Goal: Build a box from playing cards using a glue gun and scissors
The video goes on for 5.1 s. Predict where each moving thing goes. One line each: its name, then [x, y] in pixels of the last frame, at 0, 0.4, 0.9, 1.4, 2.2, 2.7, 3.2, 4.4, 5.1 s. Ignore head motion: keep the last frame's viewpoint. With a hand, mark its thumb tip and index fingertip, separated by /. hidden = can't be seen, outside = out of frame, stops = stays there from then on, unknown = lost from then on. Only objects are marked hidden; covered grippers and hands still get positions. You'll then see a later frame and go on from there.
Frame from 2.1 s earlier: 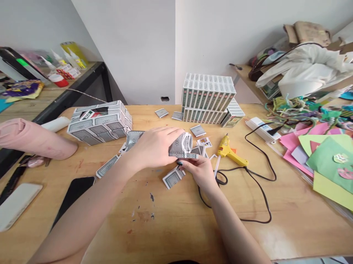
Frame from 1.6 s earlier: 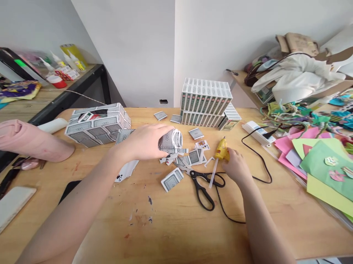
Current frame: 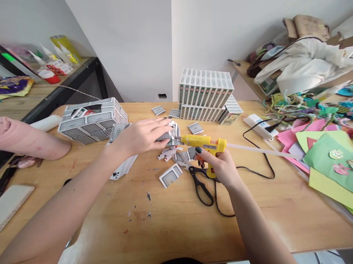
open playing-card box: [146, 136] [147, 136] [147, 136] [147, 136] [144, 137] [145, 132] [147, 130] [150, 138] [156, 145]
yellow glue gun: [206, 145] [206, 143] [207, 144] [207, 144] [205, 144] [213, 143] [230, 142] [234, 145] [226, 147]
left hand: [165, 139]/[172, 130] [165, 139]/[172, 131] [166, 140]/[174, 131] [165, 141]/[175, 132] [166, 143]/[174, 134] [167, 140]/[176, 131] [165, 135]/[175, 126] [172, 119]/[172, 123] [174, 126]/[171, 129]
right hand: [198, 149]/[196, 156] [199, 147]/[200, 160] [200, 148]/[202, 162] [201, 147]/[203, 162] [200, 144]/[200, 158] [210, 142]/[207, 144] [231, 137]/[227, 145] [237, 141]/[232, 145] [223, 146]/[221, 149]

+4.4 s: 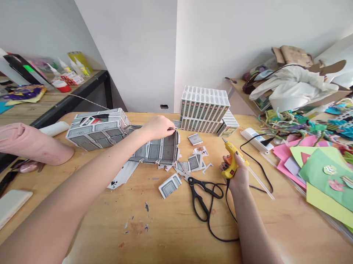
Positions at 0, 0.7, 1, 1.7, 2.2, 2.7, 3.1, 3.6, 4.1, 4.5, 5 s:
open playing-card box: [153, 147] [158, 154] stops
yellow glue gun: [232, 157] [225, 159] [226, 157] [218, 153] [222, 158] stops
left hand: [174, 130]/[174, 134] [175, 136]/[172, 139] [175, 136]/[171, 139] [174, 136]/[172, 139] [175, 136]/[172, 138] [174, 136]/[172, 139] [173, 136]/[172, 139] [173, 136]/[172, 139] [174, 137]/[173, 139] [175, 137]/[173, 138] [170, 139]/[174, 131]
right hand: [235, 154]/[230, 157] [221, 157]/[220, 161] [229, 157]/[227, 171] [219, 151]/[216, 157] [182, 134]/[179, 137] [178, 136]/[176, 138] [177, 135]/[174, 138] [176, 136]/[174, 138] [179, 136]/[176, 138] [178, 134]/[177, 139] [181, 135]/[178, 137]

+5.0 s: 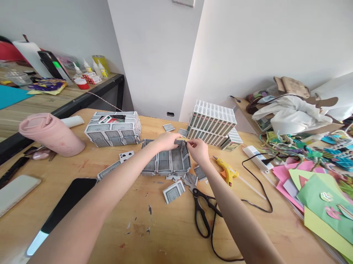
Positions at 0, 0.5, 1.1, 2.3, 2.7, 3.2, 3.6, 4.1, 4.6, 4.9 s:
folded gray-backed card piece: [174, 192] [174, 192] [174, 192] [174, 192] [174, 192] [174, 192] [171, 194] [169, 196] [171, 188] [179, 181]
left hand: [178, 146]/[182, 139] [140, 143]/[143, 137] [144, 143]/[145, 141] [143, 144]/[141, 143] [152, 144]/[156, 143] [151, 144]/[154, 145] stops
right hand: [189, 144]/[186, 145] [189, 144]/[187, 146] [184, 145]/[183, 147] [190, 147]/[187, 146] [188, 171]/[185, 172] [185, 178]/[181, 177] [177, 198]/[171, 188] [174, 202]/[169, 191] [176, 200]/[172, 187] [186, 186]/[179, 179]

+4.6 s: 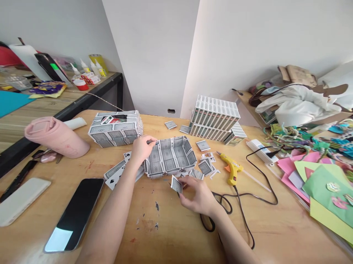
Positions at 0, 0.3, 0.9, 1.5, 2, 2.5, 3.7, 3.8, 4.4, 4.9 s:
folded gray-backed card piece: [176, 185] [184, 178] [194, 170] [197, 168] [181, 134] [173, 127] [171, 130] [171, 131] [168, 134] [167, 137]
left hand: [155, 142]/[157, 142] [154, 143]/[157, 143] [153, 158]/[154, 155] [159, 136]/[161, 131] [160, 132]/[162, 132] [160, 131]/[164, 132] [162, 130]/[169, 133] [162, 130]/[169, 133] [162, 131]/[168, 136] [162, 131]/[167, 137]
right hand: [182, 196]/[177, 183] [191, 183]/[184, 176] [198, 170]/[193, 173] [201, 168]/[196, 164] [186, 136]/[181, 133] [176, 127]/[172, 126] [175, 131]/[168, 128] [175, 130]/[168, 127] [170, 131]/[166, 131] [169, 132]/[165, 131]

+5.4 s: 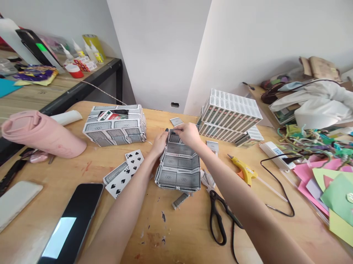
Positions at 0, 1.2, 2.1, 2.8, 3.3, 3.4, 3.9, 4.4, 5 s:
left hand: [168, 131]/[173, 138] [171, 130]/[176, 133] [169, 131]/[176, 131] [166, 131]/[175, 132] [170, 131]/[175, 131] [171, 131]/[174, 130] [172, 137]/[173, 137] [171, 136]/[174, 137] [170, 135]/[173, 135]
right hand: [176, 131]/[172, 131] [180, 132]/[174, 134] [179, 139]/[176, 136] [186, 136]/[178, 128] [188, 136]/[183, 127] [197, 133]/[193, 128] [223, 170]/[215, 182] [203, 185]/[195, 174] [196, 186]/[191, 172]

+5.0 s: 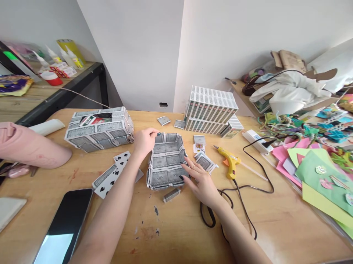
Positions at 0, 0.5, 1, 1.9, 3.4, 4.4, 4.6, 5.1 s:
open playing-card box: [167, 161] [168, 162] [165, 164] [162, 171] stops
small gray-backed card piece: [202, 161] [201, 160] [189, 161] [173, 143] stops
left hand: [156, 133]/[160, 133] [158, 136]/[162, 135] [155, 136]/[159, 135] [160, 141]/[165, 139] [162, 139]/[164, 139] stops
right hand: [184, 178]/[179, 165] [205, 163]/[198, 160] [189, 165]/[185, 162] [175, 139]/[173, 139] stops

